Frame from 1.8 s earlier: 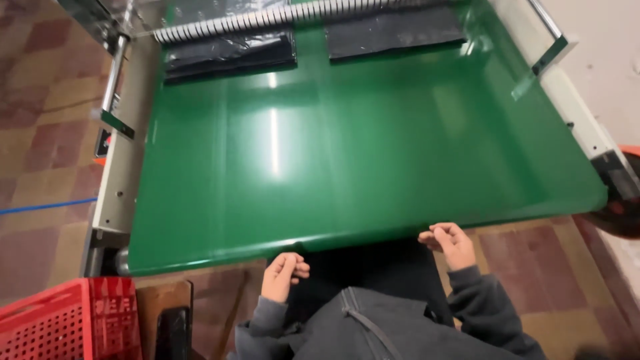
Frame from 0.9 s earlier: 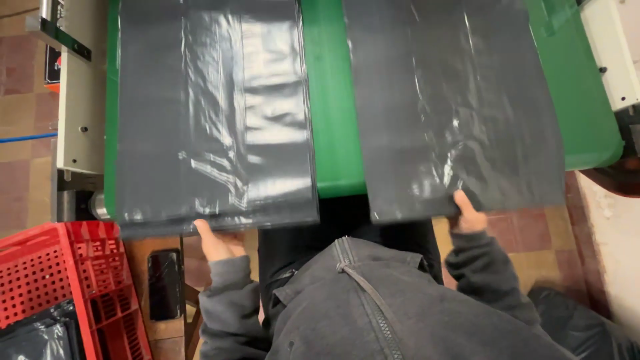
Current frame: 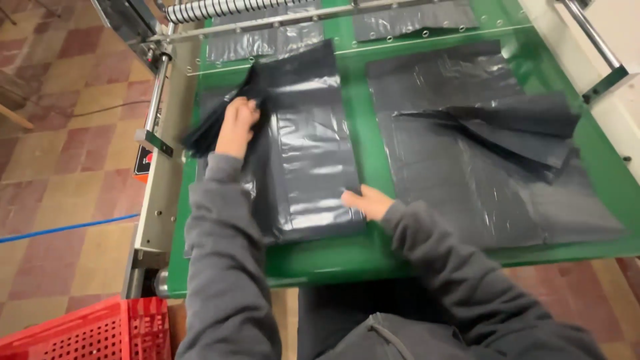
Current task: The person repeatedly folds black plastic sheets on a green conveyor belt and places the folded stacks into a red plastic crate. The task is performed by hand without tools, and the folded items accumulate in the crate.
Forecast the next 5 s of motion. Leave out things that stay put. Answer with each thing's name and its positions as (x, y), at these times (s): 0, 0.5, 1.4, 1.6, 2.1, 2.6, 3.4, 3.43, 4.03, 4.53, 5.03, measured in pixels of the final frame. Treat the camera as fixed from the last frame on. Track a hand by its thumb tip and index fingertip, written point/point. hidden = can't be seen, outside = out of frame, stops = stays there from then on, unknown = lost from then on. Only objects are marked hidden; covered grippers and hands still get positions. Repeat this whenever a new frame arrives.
black plastic sheet stack: (280, 150) (291, 174) (305, 178) (310, 192) (304, 213) (315, 221) (292, 220) (293, 219) (262, 227) stops
black plastic sheet stack: (480, 150) (480, 150) (480, 150) (480, 150) (480, 150) (480, 150) (480, 150) (480, 150) (489, 178) (483, 145) (457, 130)
left hand: (250, 115)/(245, 105) (218, 250)/(208, 250) (289, 164)/(292, 154) (195, 164)/(236, 158) (239, 247)/(221, 224) (300, 291)/(290, 291) (283, 233)/(265, 220) (308, 238)/(296, 222) (420, 189)/(419, 169) (401, 75)/(391, 68) (497, 146)/(483, 110)
right hand: (348, 197)/(353, 194) (375, 217)/(379, 194) (331, 87)/(333, 82) (360, 155)/(361, 142) (400, 237)/(381, 221) (316, 293)/(307, 271) (495, 257)/(502, 243) (541, 254)/(555, 241) (594, 203)/(598, 205) (594, 87)/(597, 79) (521, 66)/(569, 54)

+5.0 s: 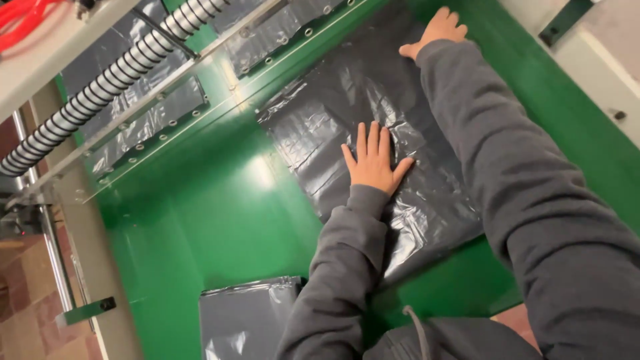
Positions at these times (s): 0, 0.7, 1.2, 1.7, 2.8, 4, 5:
black plastic sheet stack: (245, 320) (245, 320) (245, 320) (245, 320) (245, 320) outside hidden
black plastic sheet stack: (375, 145) (389, 168) (418, 195) (441, 238) (355, 320) outside outside
left hand: (413, 160)/(384, 127) (395, 185)/(388, 155) (318, 254)/(308, 251) (438, 311)/(429, 305) outside outside outside
right hand: (409, 46)/(450, 15) (450, 87)/(452, 79) (545, 175)/(516, 171) (455, 327)/(441, 315) (414, 269)/(406, 250) outside outside

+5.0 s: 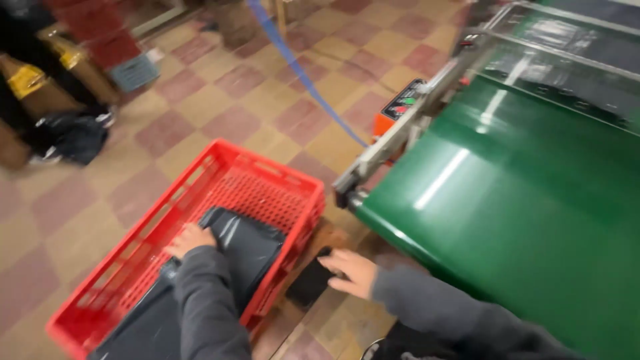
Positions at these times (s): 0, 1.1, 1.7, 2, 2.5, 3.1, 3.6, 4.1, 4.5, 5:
black plastic sheet stack: (235, 250) hidden (266, 238) stops
black plastic sheet stack: (555, 50) (555, 50) (555, 50) (440, 208) (546, 275) (505, 204) (535, 233) (529, 234) (527, 232) (496, 259)
black plastic sheet stack: (618, 85) (618, 85) (618, 85) outside outside outside stops
left hand: (204, 227)/(188, 224) (425, 307)/(428, 311) (393, 261)/(404, 274) (376, 262)/(373, 265) outside/(532, 321) (419, 209)/(395, 191) (427, 228)/(419, 219) (567, 275)/(580, 240) (573, 271)/(576, 249) (436, 145)/(450, 149)
right hand: (331, 282)/(320, 262) outside outside outside outside (534, 315)/(534, 303) (608, 296)/(618, 292) (631, 224)/(639, 237) (627, 203)/outside (620, 345)/(614, 341)

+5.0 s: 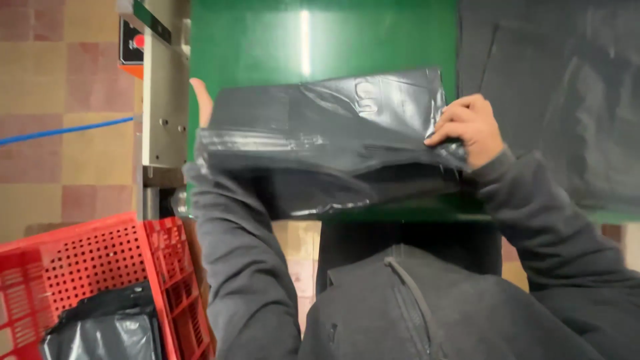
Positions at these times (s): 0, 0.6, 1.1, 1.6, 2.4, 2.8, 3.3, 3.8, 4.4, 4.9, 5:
black plastic sheet stack: (325, 140) (364, 139) (373, 143) (375, 149) (370, 164) (303, 158) stops
black plastic sheet stack: (555, 105) (555, 105) (555, 105) (555, 105) (555, 105) (522, 105) (508, 121) (491, 61) (495, 47) (486, 106) (476, 103)
left hand: (190, 81)/(218, 64) (285, 213)/(281, 200) (297, 213)/(288, 204) (294, 215)/(284, 216) (309, 153)/(296, 157) (460, 196)/(481, 177) (469, 98)/(473, 54) outside (556, 63)/(553, 37) (350, 16)/(380, 28) (367, 29)/(387, 45)
right hand: (435, 143)/(430, 143) (424, 195)/(418, 169) (441, 184)/(451, 181) (407, 185)/(408, 181) (445, 193)/(422, 187) outside outside outside outside (637, 111)/(635, 113) (608, 128)/(607, 125)

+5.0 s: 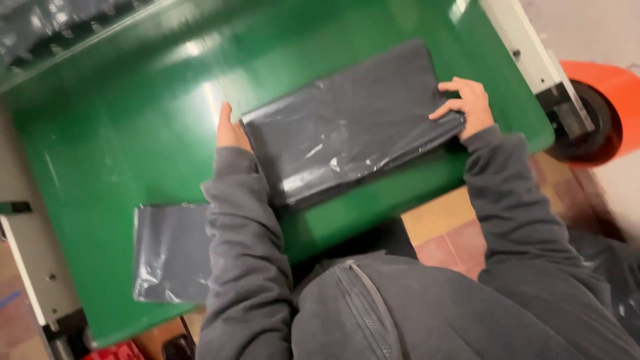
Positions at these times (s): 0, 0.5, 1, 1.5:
black plastic sheet stack: (350, 125) (355, 129) (359, 146) (359, 142)
left hand: (223, 106)/(252, 109) (338, 197)/(334, 198) (367, 180)/(334, 182) (341, 225)/(333, 224)
right hand: (434, 117)/(432, 115) (354, 206)/(337, 177) (357, 210)/(343, 197) (358, 229)/(342, 193)

